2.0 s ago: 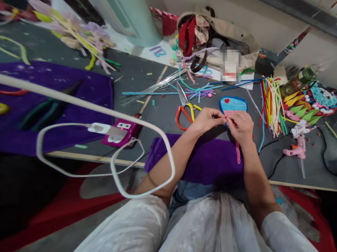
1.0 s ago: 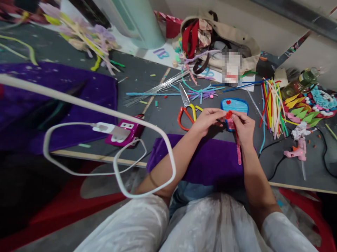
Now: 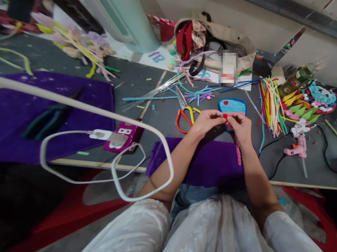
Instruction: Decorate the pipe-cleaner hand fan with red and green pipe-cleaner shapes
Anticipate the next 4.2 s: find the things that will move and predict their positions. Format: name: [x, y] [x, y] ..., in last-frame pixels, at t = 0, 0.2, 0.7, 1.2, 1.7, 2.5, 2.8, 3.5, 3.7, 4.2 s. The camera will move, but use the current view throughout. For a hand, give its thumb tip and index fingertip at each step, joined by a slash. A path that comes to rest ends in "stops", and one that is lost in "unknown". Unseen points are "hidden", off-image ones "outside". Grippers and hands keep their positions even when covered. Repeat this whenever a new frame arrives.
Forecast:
red pipe-cleaner shape: [225, 118] [225, 118] [225, 116] [225, 119] [224, 120] [224, 121] [210, 106] [173, 89] [168, 89] [171, 89]
scissors with red and yellow handles: [184, 110] [184, 110] [184, 110] [184, 110] [184, 110] [184, 110] [184, 110] [192, 115] [194, 116] [208, 134]
left hand: [228, 120]/[225, 119] [228, 122]/[225, 120] [229, 119]/[224, 119] [229, 117]/[226, 120] [228, 117]/[224, 119] [227, 119]/[223, 119] [209, 102]/[207, 103] [167, 88]/[168, 91] [161, 86]/[164, 90] [163, 87]/[168, 89]
right hand: [228, 117]/[227, 116] [228, 117]/[226, 116] [227, 117]/[226, 117] [228, 117]/[226, 117] [227, 119]/[225, 117] [226, 120]/[223, 120] [241, 120]/[239, 116] [190, 121]/[190, 115] [192, 122]/[195, 111] [200, 148]/[205, 136]

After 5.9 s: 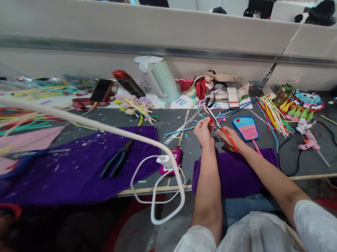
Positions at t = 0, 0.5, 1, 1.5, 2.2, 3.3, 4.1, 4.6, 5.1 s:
red pipe-cleaner shape: [212, 122] [217, 117] [238, 123] [243, 124] [244, 127] [243, 127] [239, 120] stops
scissors with red and yellow handles: [222, 132] [226, 147] [224, 142] stops
left hand: [209, 117]/[209, 119] [215, 116]/[215, 117] [237, 120]/[235, 121] [244, 124]/[242, 124] [244, 127]/[242, 129] [242, 127]/[241, 128] [237, 125]/[235, 125] stops
right hand: [215, 133]/[219, 135] [225, 140]/[225, 136] [240, 123]/[243, 126] [244, 123]/[244, 127] [244, 125]/[243, 130] [245, 124]/[244, 129] [240, 119]/[242, 124] [241, 120]/[239, 120] [240, 120]/[238, 122]

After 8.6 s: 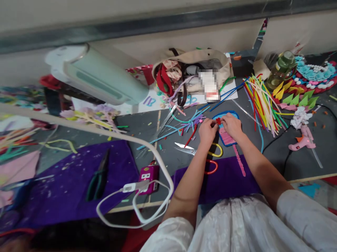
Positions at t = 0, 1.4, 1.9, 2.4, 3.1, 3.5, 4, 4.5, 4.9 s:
left hand: [216, 125]/[218, 124] [216, 124]/[217, 124] [217, 123]/[218, 123] [217, 123]/[219, 124] [216, 124]/[217, 122] [218, 123]/[218, 123] [219, 122]/[218, 123] [215, 123]/[216, 117] [218, 125]/[217, 124]
right hand: [222, 121]/[220, 122] [223, 120]/[223, 121] [223, 120]/[222, 121] [223, 119]/[222, 120] [226, 118]/[223, 119] [223, 118]/[223, 120] [223, 119]/[223, 121] [224, 118]/[220, 115] [225, 119]/[223, 119]

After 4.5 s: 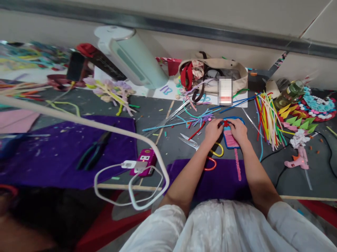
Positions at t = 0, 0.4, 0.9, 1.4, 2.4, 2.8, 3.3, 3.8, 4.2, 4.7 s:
red pipe-cleaner shape: [225, 123] [226, 123] [226, 123] [226, 123] [226, 124] [226, 124] [226, 124] [227, 133] [230, 135] [232, 135]
left hand: [222, 126]/[223, 121] [224, 128]/[223, 127] [224, 125]/[225, 125] [223, 125]/[224, 124] [219, 123]/[222, 121] [204, 128]/[206, 126] [211, 141]/[213, 138] [227, 136]/[227, 133] [231, 136]/[229, 138] [231, 135]/[229, 135]
right hand: [231, 124]/[227, 120] [231, 124]/[229, 124] [230, 123]/[228, 124] [229, 123]/[227, 124] [238, 120]/[236, 118] [258, 121]/[256, 117] [230, 125]/[229, 123] [228, 134]/[231, 134] [238, 133]/[237, 133] [236, 134]/[238, 134]

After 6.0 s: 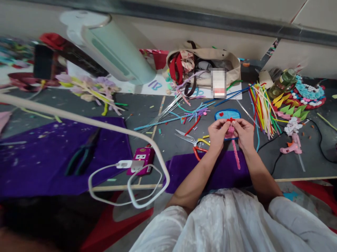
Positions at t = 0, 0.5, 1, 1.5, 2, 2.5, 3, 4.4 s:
red pipe-cleaner shape: [231, 120] [230, 120] [228, 120] [228, 122] [225, 120] [223, 119] [220, 119] [224, 121]
left hand: [231, 121]/[229, 123] [231, 121]/[229, 123] [229, 121]/[227, 123] [229, 123]/[228, 124] [228, 122]/[226, 124] [225, 120]/[224, 124] [224, 119]/[223, 122] [228, 125]/[225, 128]
right hand: [233, 121]/[233, 123] [232, 121]/[233, 123] [229, 121]/[231, 124] [231, 122]/[231, 122] [228, 119]/[229, 122] [230, 119]/[228, 118] [225, 120]/[226, 122] [227, 120]/[223, 120]

